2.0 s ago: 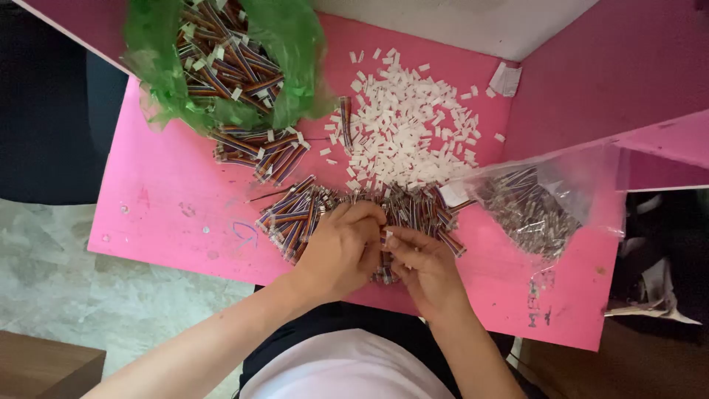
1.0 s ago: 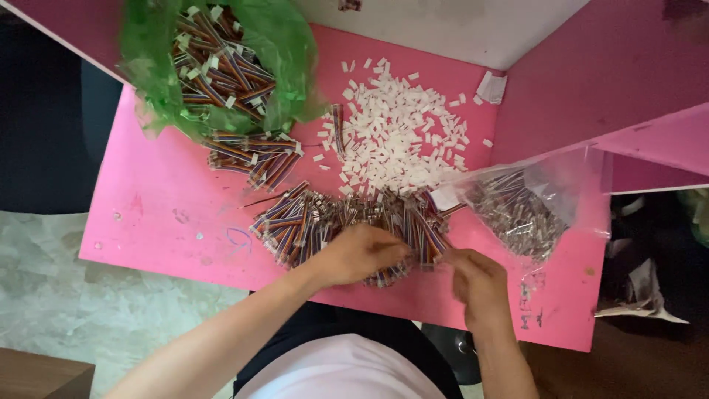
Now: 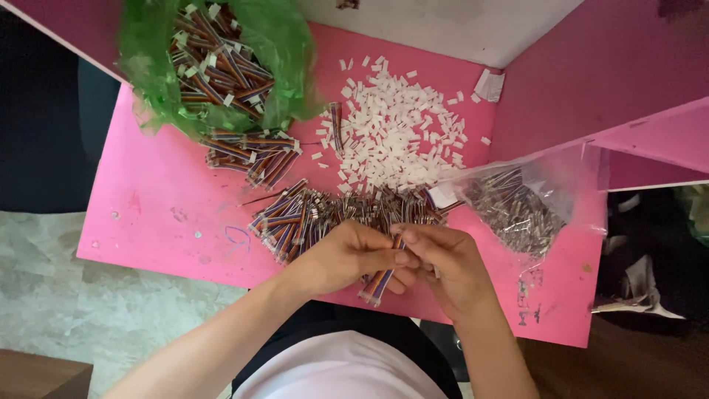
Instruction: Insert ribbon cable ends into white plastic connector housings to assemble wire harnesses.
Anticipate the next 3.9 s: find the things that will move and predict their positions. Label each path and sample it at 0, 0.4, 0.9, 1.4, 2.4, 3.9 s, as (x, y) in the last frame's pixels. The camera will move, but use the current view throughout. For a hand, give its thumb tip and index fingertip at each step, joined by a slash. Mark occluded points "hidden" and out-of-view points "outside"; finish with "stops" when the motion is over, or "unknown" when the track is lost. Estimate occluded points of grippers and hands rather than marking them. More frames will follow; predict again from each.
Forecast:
multicolored ribbon cable: (382, 273) (361, 254) (355, 264) (340, 265) (342, 259) (374, 241)
white plastic connector housing: hidden (391, 226) (392, 251) (392, 257) (392, 251) (393, 238)
left hand: (402, 259)/(414, 266) (380, 234)/(393, 241) (378, 254)/(390, 263) (374, 262)/(377, 274) (375, 257)/(377, 268) (379, 247)/(376, 257)
right hand: (412, 235)/(398, 229) (414, 244)/(395, 220) (406, 259)/(395, 250) (408, 262)/(388, 244) (411, 254)/(396, 239) (399, 244)/(397, 234)

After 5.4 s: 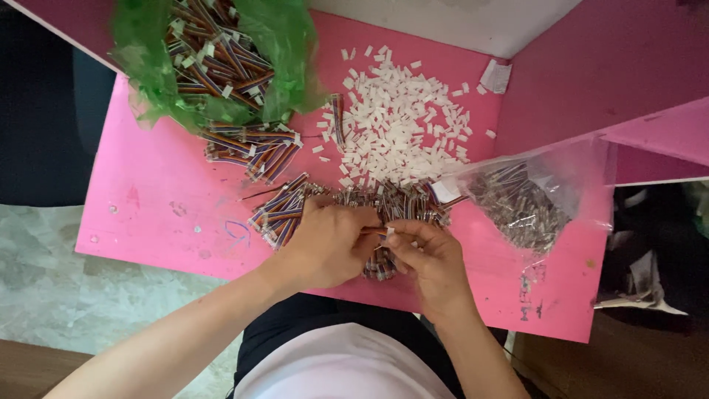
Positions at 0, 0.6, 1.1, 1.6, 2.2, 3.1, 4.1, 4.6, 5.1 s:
multicolored ribbon cable: (372, 232) (379, 232) (375, 233) (378, 235) (262, 131) stops
white plastic connector housing: (390, 232) (393, 230) (388, 232) (390, 232) (288, 136) (283, 133) stops
multicolored ribbon cable: hidden hidden hidden hidden (378, 243) (389, 230) (362, 267) (357, 278) (359, 286)
white plastic connector housing: hidden hidden hidden hidden hidden hidden (397, 241) (398, 260) (402, 274)
left hand: (372, 240)/(369, 240) (377, 236)/(374, 234) (374, 238)/(373, 234) (374, 242)/(373, 235) (295, 142)/(290, 121) (396, 254)/(399, 258) (380, 246)/(391, 256) (382, 269)/(392, 276) (384, 281)/(392, 291)
right hand: (392, 240)/(390, 231) (399, 239)/(394, 228) (394, 241)/(390, 231) (396, 241)/(392, 229) (368, 266)/(390, 262) (419, 267)/(413, 279) (423, 253)/(405, 221) (418, 246)/(395, 229) (409, 273)/(398, 259)

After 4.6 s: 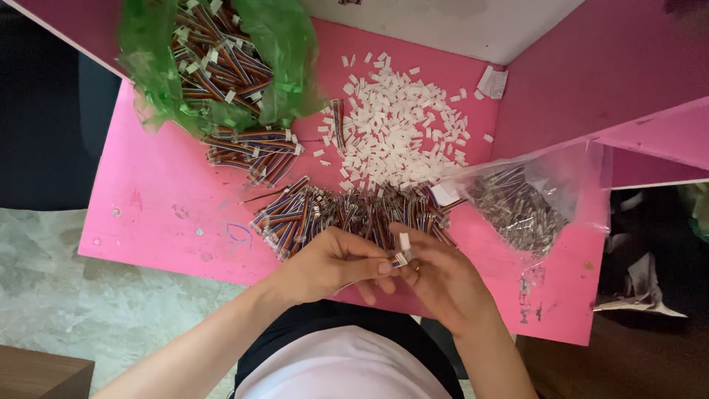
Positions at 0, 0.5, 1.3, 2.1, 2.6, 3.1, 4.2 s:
multicolored ribbon cable: (360, 277) (362, 284) (349, 276) (353, 274) (353, 272) (351, 274) (377, 265)
left hand: (384, 268)/(395, 275) (387, 279)/(395, 290) (377, 272)/(377, 284) (377, 272)/(376, 280) (379, 273)/(376, 283) (376, 273)/(374, 283) (379, 272)/(374, 277)
right hand: (420, 246)/(397, 229) (411, 272)/(400, 259) (412, 268)/(395, 254) (410, 268)/(394, 255) (409, 268)/(394, 256) (407, 270)/(392, 257) (398, 269)/(393, 258)

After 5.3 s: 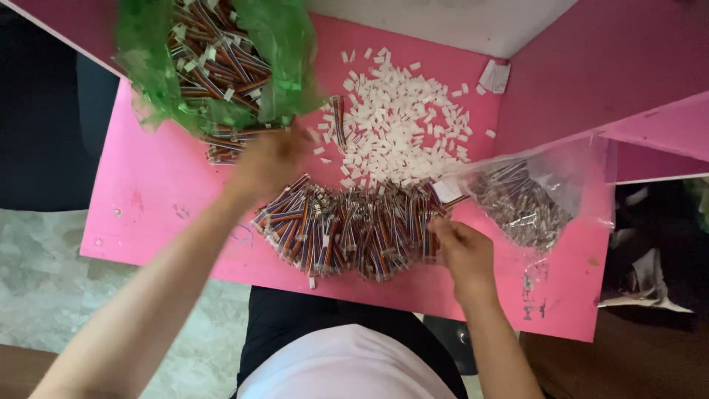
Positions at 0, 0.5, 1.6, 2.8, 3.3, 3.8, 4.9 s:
multicolored ribbon cable: hidden (385, 233) (384, 231) (364, 273) (349, 276) (350, 268) (385, 266)
left hand: (312, 151)/(313, 146) (370, 212)/(370, 200) (387, 217)/(405, 218) (390, 258)/(398, 269) (382, 270)/(382, 285) (383, 266)/(383, 278) (395, 270)/(390, 280)
right hand: (440, 223)/(431, 227) (383, 250)/(396, 247) (387, 269)/(381, 271) (416, 256)/(400, 242) (421, 265)/(405, 253) (421, 264)/(407, 250) (421, 268)/(411, 258)

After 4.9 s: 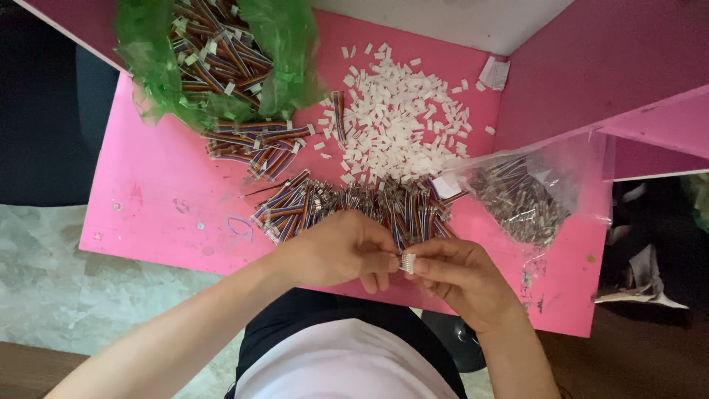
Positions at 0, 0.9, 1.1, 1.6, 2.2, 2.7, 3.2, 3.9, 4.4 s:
multicolored ribbon cable: (388, 260) (387, 247) (389, 246) (396, 235) (391, 242) (319, 122) stops
white plastic connector housing: (408, 263) (402, 246) (401, 245) (408, 233) (400, 239) (321, 146) stops
multicolored ribbon cable: hidden hidden hidden hidden hidden (428, 228) (412, 220) (397, 220) (388, 264)
left hand: (397, 266)/(392, 275) (383, 253)/(381, 262) (383, 252)/(380, 256) (389, 241)/(388, 236) (385, 238)/(388, 230) (363, 198)/(367, 176) (409, 237)/(415, 243) (400, 239)/(407, 240) (406, 252)/(411, 261)
right hand: (423, 265)/(413, 254) (403, 255)/(400, 245) (402, 254)/(398, 244) (413, 242)/(409, 232) (405, 247)/(400, 238) (430, 251)/(441, 250) (423, 248)/(417, 252) (400, 254)/(394, 267) (434, 232)/(418, 242)

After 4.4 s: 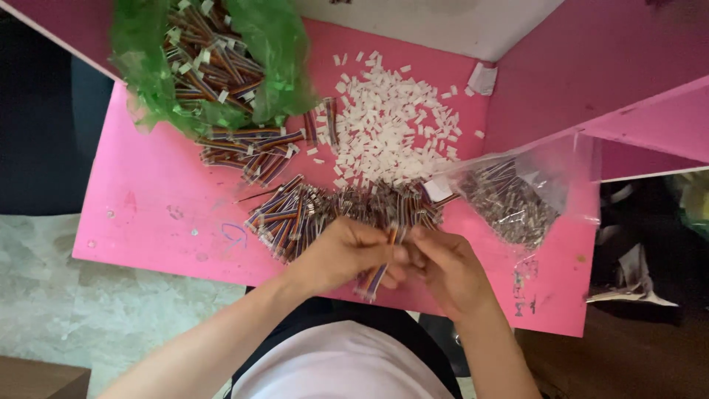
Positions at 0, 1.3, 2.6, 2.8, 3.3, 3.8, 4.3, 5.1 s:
multicolored ribbon cable: (380, 266) (373, 278) (362, 280) (362, 283) (356, 279) (356, 274) (376, 263) (369, 260)
left hand: (397, 254)/(402, 263) (393, 260)/(401, 272) (383, 270)/(393, 281) (386, 274)/(394, 285) (385, 274)/(382, 288) (384, 273)/(384, 282) (382, 265)/(374, 275) (379, 247)/(376, 265)
right hand: (424, 233)/(409, 244) (418, 228)/(391, 234) (412, 267)/(399, 255) (405, 271)/(395, 259) (418, 269)/(398, 257) (412, 267)/(397, 253) (404, 262)/(395, 251) (402, 262)/(395, 252)

